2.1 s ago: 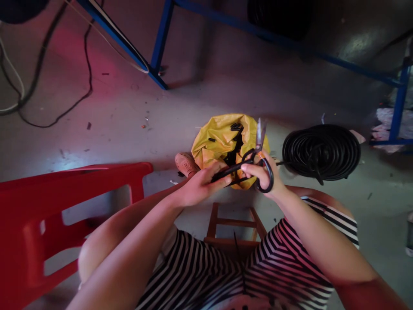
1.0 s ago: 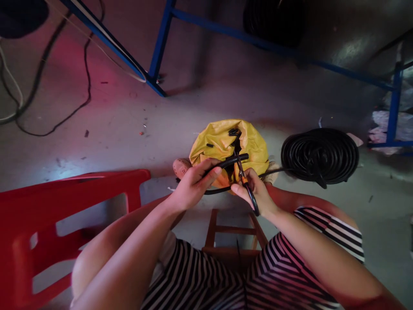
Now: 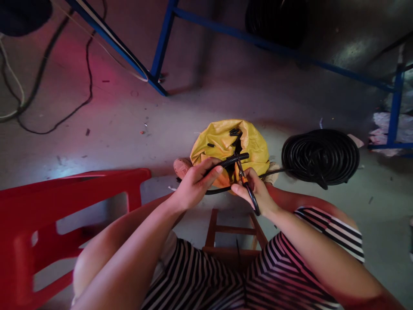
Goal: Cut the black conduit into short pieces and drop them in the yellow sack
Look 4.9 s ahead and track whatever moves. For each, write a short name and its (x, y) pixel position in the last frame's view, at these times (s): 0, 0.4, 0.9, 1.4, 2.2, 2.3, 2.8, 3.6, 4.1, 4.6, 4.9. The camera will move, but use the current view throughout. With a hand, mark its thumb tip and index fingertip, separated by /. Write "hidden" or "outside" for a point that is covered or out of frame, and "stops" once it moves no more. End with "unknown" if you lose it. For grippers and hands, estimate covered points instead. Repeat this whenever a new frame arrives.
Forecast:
black-handled scissors: (244, 178) (244, 178) (244, 178) (244, 179) (242, 181) (242, 181) (242, 182) (239, 192) (239, 188) (244, 181) (243, 188)
long black conduit: (226, 162) (226, 163) (226, 163) (226, 163) (225, 170) (225, 169) (223, 168) (225, 185) (222, 177) (222, 169) (223, 172)
left hand: (225, 168)/(223, 172) (223, 168)/(223, 172) (223, 168)/(222, 173) (222, 168)/(224, 172) (222, 174)/(221, 181) (221, 173)/(220, 179) (220, 171)/(217, 178) (221, 188)/(218, 194) (219, 180)/(214, 188) (221, 172)/(214, 179) (226, 175)/(221, 182)
right hand: (231, 186)/(242, 183) (231, 186)/(242, 182) (231, 186)/(243, 182) (231, 186)/(242, 183) (230, 185)/(241, 184) (231, 186)/(243, 185) (231, 188)/(245, 189) (228, 198)/(240, 196) (228, 194)/(241, 193) (235, 185)/(244, 188) (233, 194)/(240, 191)

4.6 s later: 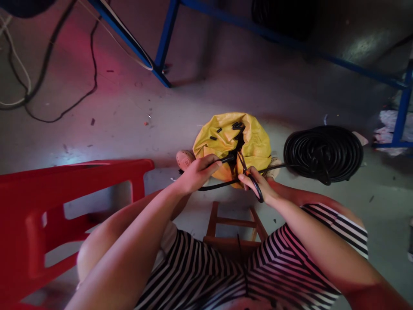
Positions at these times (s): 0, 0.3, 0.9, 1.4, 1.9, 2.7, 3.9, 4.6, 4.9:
black-handled scissors: (247, 173) (245, 180) (245, 181) (245, 181) (244, 182) (242, 180) (249, 179) stops
long black conduit: (225, 159) (226, 163) (230, 165) (230, 166) (231, 172) (227, 170) (232, 159) (235, 162) (235, 162)
left hand: (224, 162)/(217, 169) (229, 165)/(223, 172) (234, 167)/(228, 175) (235, 168)/(230, 175) (236, 173)/(229, 181) (232, 170)/(226, 178) (231, 162)/(227, 168) (235, 165)/(229, 173) (235, 165)/(231, 172)
right hand: (237, 176)/(246, 180) (235, 184)/(242, 183) (233, 187)/(242, 183) (234, 184)/(242, 183) (234, 186)/(242, 183) (231, 188)/(245, 186) (237, 185)/(246, 179) stops

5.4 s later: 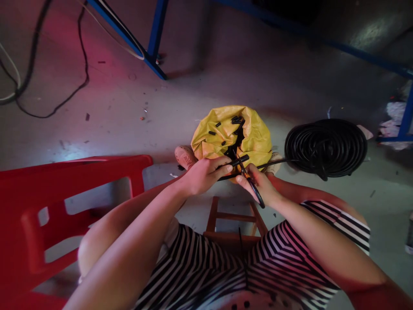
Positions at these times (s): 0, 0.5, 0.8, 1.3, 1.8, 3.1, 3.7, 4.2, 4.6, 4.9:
long black conduit: (233, 164) (230, 163) (228, 164) (227, 167) (226, 166) (227, 155) (234, 154) (234, 159) (233, 163) (230, 164)
left hand: (232, 167)/(229, 173) (231, 165)/(224, 172) (230, 166)/(222, 172) (230, 167)/(222, 172) (230, 168)/(222, 174) (226, 160)/(219, 166) (234, 158)/(228, 167) (236, 162)/(231, 170) (234, 166)/(228, 173) (231, 167)/(227, 174)
right hand: (235, 178)/(246, 178) (232, 179)/(245, 181) (229, 181)/(242, 182) (228, 183)/(239, 182) (230, 182)/(241, 182) (234, 177)/(244, 176) (233, 178)/(245, 175) (232, 179)/(245, 175) stops

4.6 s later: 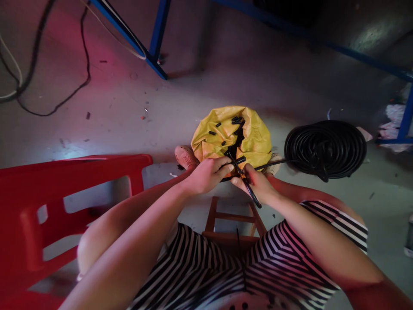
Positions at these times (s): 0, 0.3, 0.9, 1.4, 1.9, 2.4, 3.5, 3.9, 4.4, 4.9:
black-handled scissors: (243, 178) (241, 177) (239, 180) (239, 182) (247, 161) (249, 160) (265, 153) (247, 171) stops
long black conduit: (232, 163) (229, 164) (227, 167) (227, 169) (231, 171) (231, 172) (232, 147) (230, 148) (234, 153) (234, 152)
left hand: (233, 166)/(228, 173) (231, 166)/(226, 174) (231, 169)/(222, 176) (229, 170)/(223, 176) (233, 177)/(234, 168) (230, 183)/(235, 170) (226, 154)/(225, 155) (226, 154)/(226, 154) (229, 157)/(229, 160) (230, 157)/(231, 159)
right hand: (231, 180)/(242, 177) (230, 181)/(241, 181) (227, 185)/(239, 185) (225, 186)/(237, 185) (230, 174)/(245, 168) (236, 172)/(249, 164) (252, 154)/(257, 160) (236, 175)/(246, 174) stops

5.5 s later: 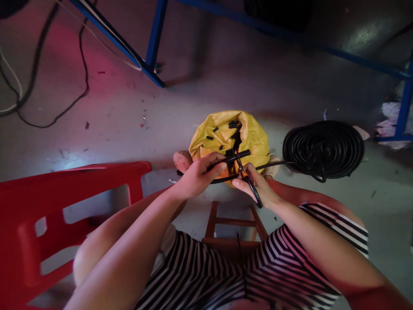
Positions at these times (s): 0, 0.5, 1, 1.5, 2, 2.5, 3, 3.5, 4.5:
long black conduit: (230, 158) (230, 157) (229, 157) (225, 158) (228, 167) (226, 166) (221, 166) (228, 180) (225, 160)
left hand: (227, 164)/(227, 167) (227, 162)/(226, 166) (225, 163)/(223, 167) (228, 163)/(226, 159) (228, 170)/(229, 167) (226, 170)/(226, 168) (224, 169)/(223, 169) (230, 187)/(232, 177) (227, 163)/(224, 166)

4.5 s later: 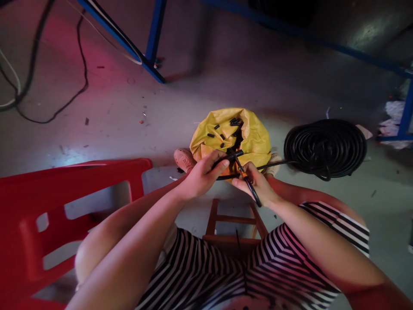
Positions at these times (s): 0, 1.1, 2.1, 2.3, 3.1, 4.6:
black-handled scissors: (244, 176) (244, 175) (244, 178) (243, 176) (249, 166) (250, 173)
long black conduit: (226, 158) (228, 157) (230, 167) (229, 165) (229, 173) (231, 158)
left hand: (229, 161)/(226, 164) (230, 161)/(229, 163) (232, 171)/(232, 175) (231, 168)/(230, 172) (231, 180)/(231, 173) (229, 162)/(226, 168)

